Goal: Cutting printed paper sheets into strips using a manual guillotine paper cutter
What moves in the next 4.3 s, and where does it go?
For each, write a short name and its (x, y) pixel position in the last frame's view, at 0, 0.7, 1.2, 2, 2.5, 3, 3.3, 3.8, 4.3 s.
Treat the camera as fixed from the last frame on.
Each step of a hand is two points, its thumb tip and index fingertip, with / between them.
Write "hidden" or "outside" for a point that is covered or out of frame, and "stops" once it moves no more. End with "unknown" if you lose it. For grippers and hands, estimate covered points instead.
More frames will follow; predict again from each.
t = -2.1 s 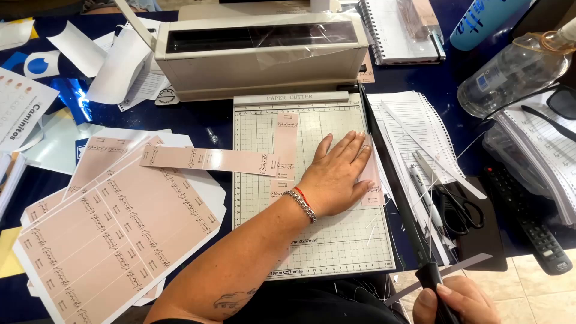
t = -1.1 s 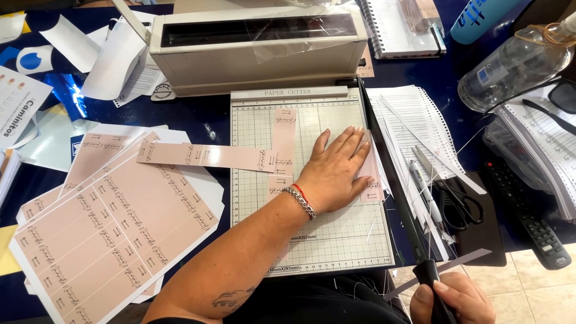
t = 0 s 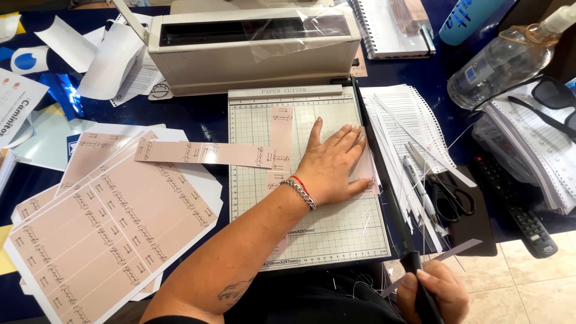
short pink printed label: (364, 167) (360, 169) (346, 186) (339, 181) (338, 191) (338, 180) stops
left hand: (373, 181)/(365, 137) (360, 168)/(354, 138) (342, 186)/(340, 154) (299, 163)/(316, 126) (356, 252)/(346, 189) (387, 234)/(369, 187) (384, 239)/(369, 186) stops
right hand: (407, 274)/(426, 276) (395, 275)/(413, 277) (405, 251)/(405, 229) (390, 271)/(393, 257) (430, 254)/(412, 229) (409, 271)/(424, 263) (403, 262)/(417, 265) (402, 262)/(411, 265) (400, 262)/(410, 267)

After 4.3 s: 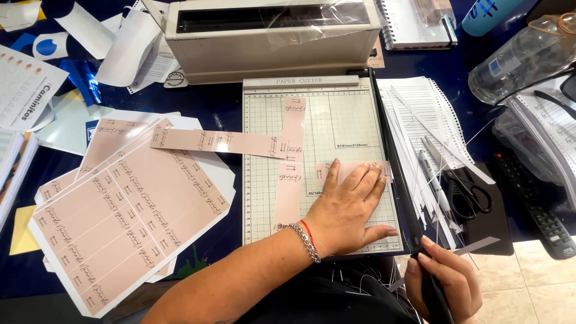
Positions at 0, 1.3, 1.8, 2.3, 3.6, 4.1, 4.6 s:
black paper cutter blade arm: (406, 196) (400, 209) (407, 200) (407, 200) (417, 211) (488, 221) (469, 186)
short pink printed label: (354, 173) (352, 195) (382, 254) (434, 48) hidden hidden hidden
long pink printed strip: (291, 164) (291, 164) (291, 164) (291, 164) (317, 197) (359, 174) (358, 162)
left hand: (396, 233)/(384, 178) (383, 268)/(371, 222) (377, 257)/(375, 252) (302, 214)/(305, 202) (311, 227)/(317, 197) (371, 181)/(362, 124) (436, 218)/(447, 224)
right hand: (412, 256)/(423, 261) (431, 272)/(414, 238) (392, 256)/(373, 231) (478, 62)/(470, 48) (411, 269)/(431, 250) (500, 233)/(528, 216) (513, 225)/(541, 208)

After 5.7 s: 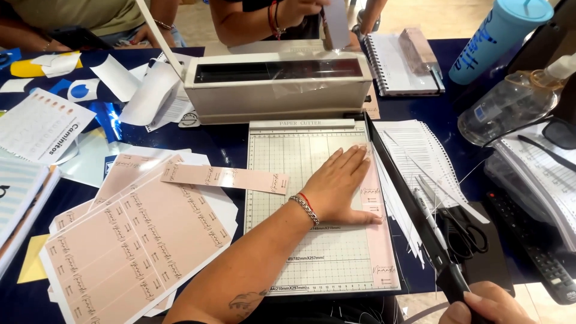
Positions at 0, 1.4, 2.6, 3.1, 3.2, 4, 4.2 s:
black paper cutter blade arm: (425, 232) (417, 225) (403, 226) (400, 225) (400, 226) (398, 241) (398, 245)
right hand: (462, 301)/(465, 307) (459, 302)/(478, 297) (463, 308)/(474, 298) (460, 309)/(479, 299) (459, 310)/(478, 300) (440, 314)/(449, 307) (432, 312)/(434, 312)

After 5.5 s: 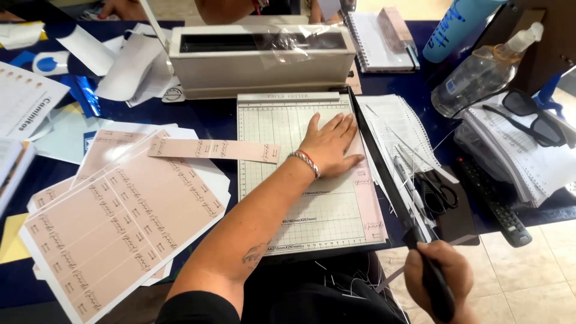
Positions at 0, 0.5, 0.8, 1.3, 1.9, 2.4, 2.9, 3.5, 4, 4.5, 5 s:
black paper cutter blade arm: (396, 198) (403, 196) (394, 193) (387, 189) (386, 189) (385, 189) (381, 199) (381, 194) stops
long pink printed strip: (363, 176) (361, 161) (360, 153) (358, 149) (358, 149) (358, 148) (335, 150) (350, 217) hidden hidden hidden
short pink printed label: hidden hidden hidden hidden hidden hidden (394, 151) (401, 148) (443, 130) (409, 144) (387, 174)
left hand: (365, 157)/(356, 124) (365, 198)/(346, 166) (373, 190)/(353, 154) (373, 189)/(353, 152) (373, 189)/(353, 152) (372, 189)/(354, 152) (366, 188)/(355, 154) (352, 210)/(358, 210) (395, 73)/(395, 84) (399, 150)/(400, 141) (374, 176)/(388, 174)
right hand: (414, 255)/(428, 248) (424, 241)/(437, 235) (416, 246)/(418, 235) (408, 250)/(408, 239) (406, 252)/(405, 241) (404, 254)/(405, 242) (386, 260)/(396, 241) (390, 163)/(377, 150) (442, 144)/(437, 139) (403, 151)/(416, 136) (414, 150)/(407, 154)

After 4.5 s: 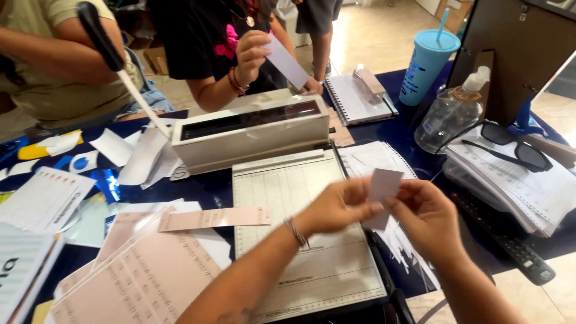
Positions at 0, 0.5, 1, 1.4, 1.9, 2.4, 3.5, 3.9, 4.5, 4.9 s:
black paper cutter blade arm: (371, 241) (371, 241) (371, 241) (371, 241) (378, 252) (374, 246) (375, 249) stops
short pink printed label: (382, 198) (365, 230) (366, 234) (327, 228) (320, 228) (326, 224) (327, 226) (328, 227) (316, 231) (330, 238)
left hand: (377, 203)/(377, 194) (358, 232)/(371, 227) (349, 237)/(363, 236) (320, 231)/(319, 238) (358, 255)/(354, 224) (369, 263)/(358, 222) (370, 266)/(357, 223) (370, 266)/(357, 223) (355, 273)/(349, 251) (333, 250)/(314, 223)
right hand: (387, 201)/(395, 185) (394, 200)/(388, 204) (390, 202)/(390, 181) (428, 236)/(434, 216) (397, 316)/(406, 291) (395, 306)/(404, 293) (398, 311)/(406, 296) (400, 311)/(406, 295) (402, 307)/(408, 290) (397, 305)/(402, 288)

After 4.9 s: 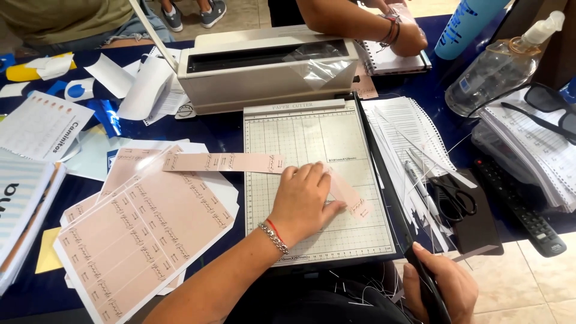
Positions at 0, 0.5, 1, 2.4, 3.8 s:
black paper cutter blade arm: (395, 212) (415, 204) (417, 202) (394, 201) (394, 202)
short pink printed label: (345, 193) (350, 202) (348, 198) (370, 183) (370, 183)
left hand: (346, 205)/(328, 176) (374, 160)/(356, 138) (350, 204)/(343, 161) (375, 201)/(368, 160) (375, 202)/(369, 161)
right hand: (410, 263)/(417, 248) (429, 242)/(438, 225) (432, 242)/(441, 225) (413, 264)/(424, 248) (416, 266)/(424, 252)

